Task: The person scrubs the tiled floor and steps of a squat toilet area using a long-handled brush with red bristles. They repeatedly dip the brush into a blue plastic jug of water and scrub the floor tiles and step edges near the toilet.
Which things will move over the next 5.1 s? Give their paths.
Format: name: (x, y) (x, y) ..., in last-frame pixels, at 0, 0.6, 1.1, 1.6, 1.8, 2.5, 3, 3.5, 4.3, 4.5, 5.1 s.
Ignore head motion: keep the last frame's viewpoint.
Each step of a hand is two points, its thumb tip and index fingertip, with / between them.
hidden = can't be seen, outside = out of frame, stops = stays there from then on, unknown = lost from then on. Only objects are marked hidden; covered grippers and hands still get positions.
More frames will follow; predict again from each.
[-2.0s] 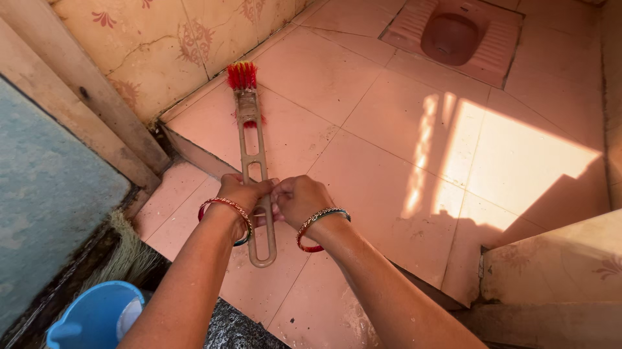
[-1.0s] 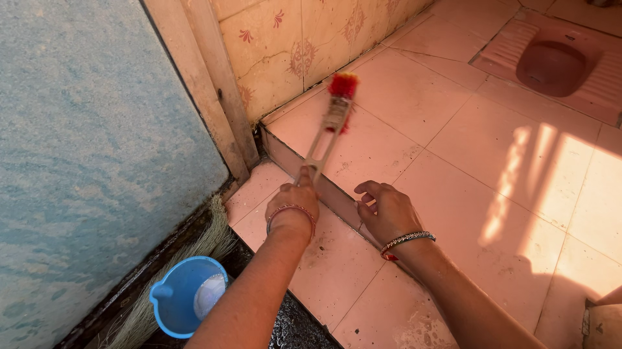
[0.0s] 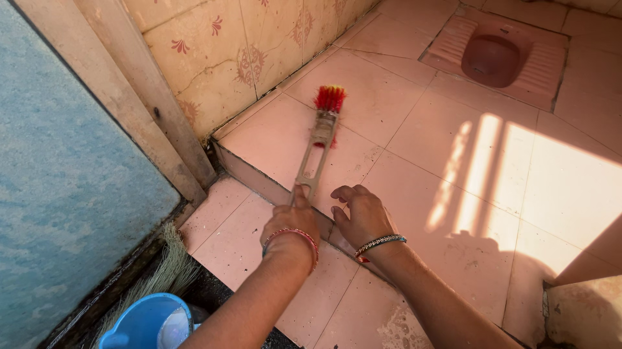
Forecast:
long-handled brush with red bristles: (311, 172) (285, 167) (290, 165) (304, 155) (310, 150) (283, 142) (292, 137) (316, 123) (335, 119) (320, 135) (269, 148)
left hand: (303, 223)/(288, 177) (301, 231)/(267, 180) (316, 235)/(275, 178) (305, 181)/(313, 195) (307, 182)/(315, 196) (286, 166)/(287, 170) (268, 157)/(255, 149) (268, 152)/(257, 150) (286, 156)/(276, 151) (288, 157)/(279, 152) (276, 164)/(269, 170)
right hand: (334, 209)/(335, 197) (334, 212)/(332, 200) (332, 214)/(330, 203) (302, 194)/(313, 203) (309, 220)/(328, 193) (281, 209)/(290, 193) (283, 211)/(294, 188) (329, 195)/(328, 172) (341, 171)/(359, 152) (328, 189)/(347, 164) (281, 216)/(296, 197)

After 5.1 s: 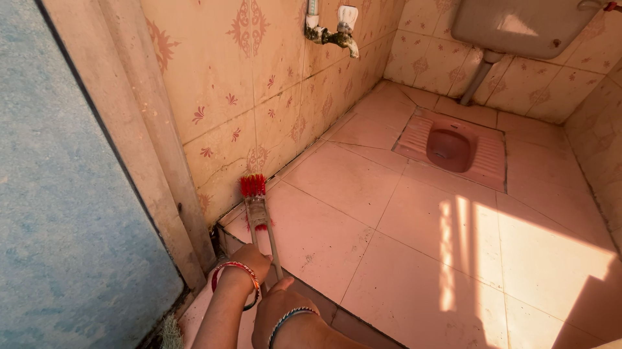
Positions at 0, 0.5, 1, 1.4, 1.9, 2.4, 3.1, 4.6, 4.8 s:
long-handled brush with red bristles: (264, 242) (255, 240) (181, 274) (173, 284) (171, 277) (180, 279) (201, 263) (215, 227) (198, 239)
left hand: (271, 256)/(263, 262) (268, 267)/(247, 256) (132, 333)/(154, 312) (127, 344)/(151, 288) (138, 329)/(153, 276) (150, 336)/(159, 282) (185, 324)/(181, 268) (185, 261)/(176, 252) (160, 283)/(154, 274)
right hand: (281, 314)/(293, 291) (249, 310)/(246, 297) (264, 312)/(263, 291) (252, 311)/(252, 285) (269, 293)/(270, 273) (278, 279)/(276, 263) (215, 302)/(198, 278) (282, 275)/(268, 249) (286, 272)/(272, 247)

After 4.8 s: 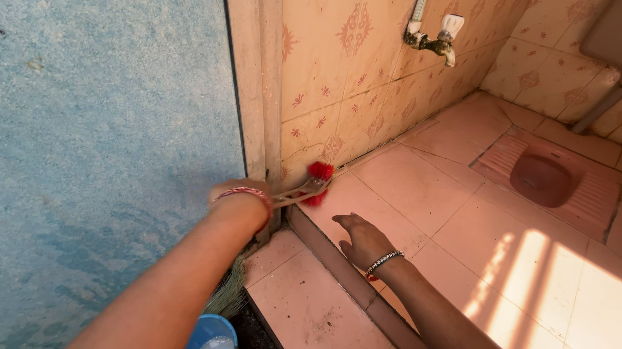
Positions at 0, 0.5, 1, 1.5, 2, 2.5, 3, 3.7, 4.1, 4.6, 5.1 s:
long-handled brush with red bristles: (284, 198) (270, 203) (305, 220) (318, 245) (374, 233) (390, 259) (405, 260) (391, 268) (403, 267) (420, 266) (402, 273)
left hand: (252, 222)/(247, 215) (239, 228)/(236, 222) (273, 258)/(272, 250) (298, 277)/(291, 274) (379, 267)/(372, 270) (396, 274)/(404, 284) (410, 290)/(425, 289) (411, 297)/(423, 303) (409, 289)/(416, 295) (409, 295)/(418, 296) (410, 289)/(420, 296)
right hand: (344, 247)/(336, 223) (350, 247)/(341, 222) (370, 253)/(363, 228) (377, 264)/(371, 239) (374, 241)/(366, 252) (404, 329)/(415, 274) (416, 328)/(429, 293) (409, 330)/(420, 286) (411, 319)/(427, 282) (419, 322)/(439, 290) (429, 339)/(436, 296)

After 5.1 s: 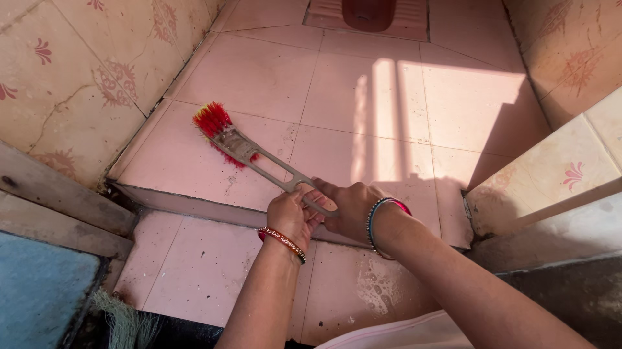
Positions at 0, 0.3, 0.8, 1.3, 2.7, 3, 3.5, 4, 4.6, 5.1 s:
long-handled brush with red bristles: (282, 178) (292, 187) (292, 188) (277, 187) (318, 193) (296, 188) (312, 179) (331, 178) (315, 170) (314, 188)
left hand: (298, 188)/(310, 187) (285, 182)/(302, 188) (286, 180)/(301, 183) (275, 177)/(295, 182) (302, 190)/(319, 196) (285, 183)/(299, 195) (305, 185)/(319, 191) (328, 191)/(328, 186) (320, 186)/(329, 193) (313, 186)/(321, 192)
right hand: (333, 224)/(322, 179) (367, 229)/(332, 184) (374, 217)/(353, 194) (358, 213)/(316, 181) (385, 233)/(353, 197) (361, 238)/(334, 192) (353, 228)/(341, 184) (357, 221)/(357, 175) (346, 236)/(341, 175) (356, 234)/(343, 188)

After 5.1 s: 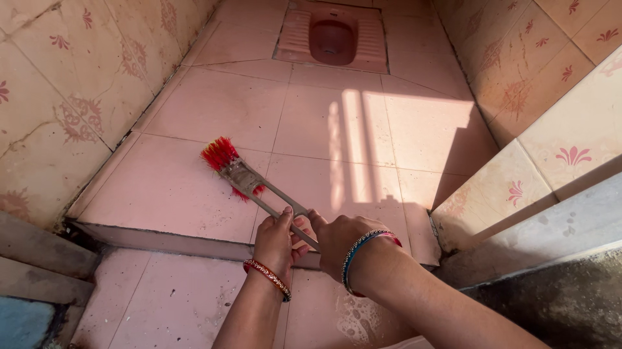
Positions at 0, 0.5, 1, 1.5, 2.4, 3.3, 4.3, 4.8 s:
long-handled brush with red bristles: (286, 209) (225, 204) (191, 193) (177, 175) (91, 118) (222, 159) (284, 238) (287, 249)
left hand: (286, 207)/(294, 213) (245, 206)/(257, 206) (205, 203)/(219, 205) (201, 204)/(197, 204) (74, 153)/(73, 142) (248, 212)/(230, 195) (286, 226)/(300, 223) (272, 222)/(279, 224)
right hand: (329, 253)/(315, 208) (277, 246)/(248, 197) (224, 228)/(220, 188) (198, 218)/(194, 216) (162, 202)/(149, 186) (250, 185)/(247, 176) (289, 275)/(291, 226) (319, 289)/(315, 253)

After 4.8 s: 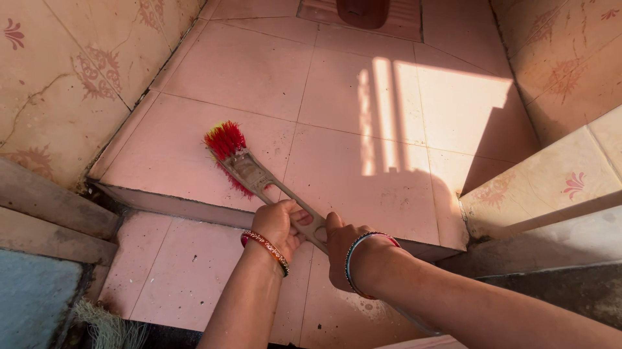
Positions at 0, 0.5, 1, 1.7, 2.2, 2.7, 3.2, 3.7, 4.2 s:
long-handled brush with red bristles: (309, 225) (314, 229) (315, 200) (340, 189) (325, 162) (363, 144) (390, 146) (386, 145) (325, 175)
left hand: (293, 196)/(300, 199) (286, 195)/(300, 203) (309, 190)/(317, 195) (317, 194)/(316, 196) (326, 188)/(332, 188) (357, 179)/(361, 174) (378, 194)/(370, 174) (363, 190)/(352, 173) (348, 194)/(352, 203)
right hand: (344, 270)/(339, 232) (365, 283)/(349, 235) (344, 240)/(349, 205) (362, 226)/(370, 198) (326, 200)/(338, 177) (367, 185)/(356, 185) (384, 184)/(385, 174) (373, 186)/(381, 181) (354, 234)/(364, 181)

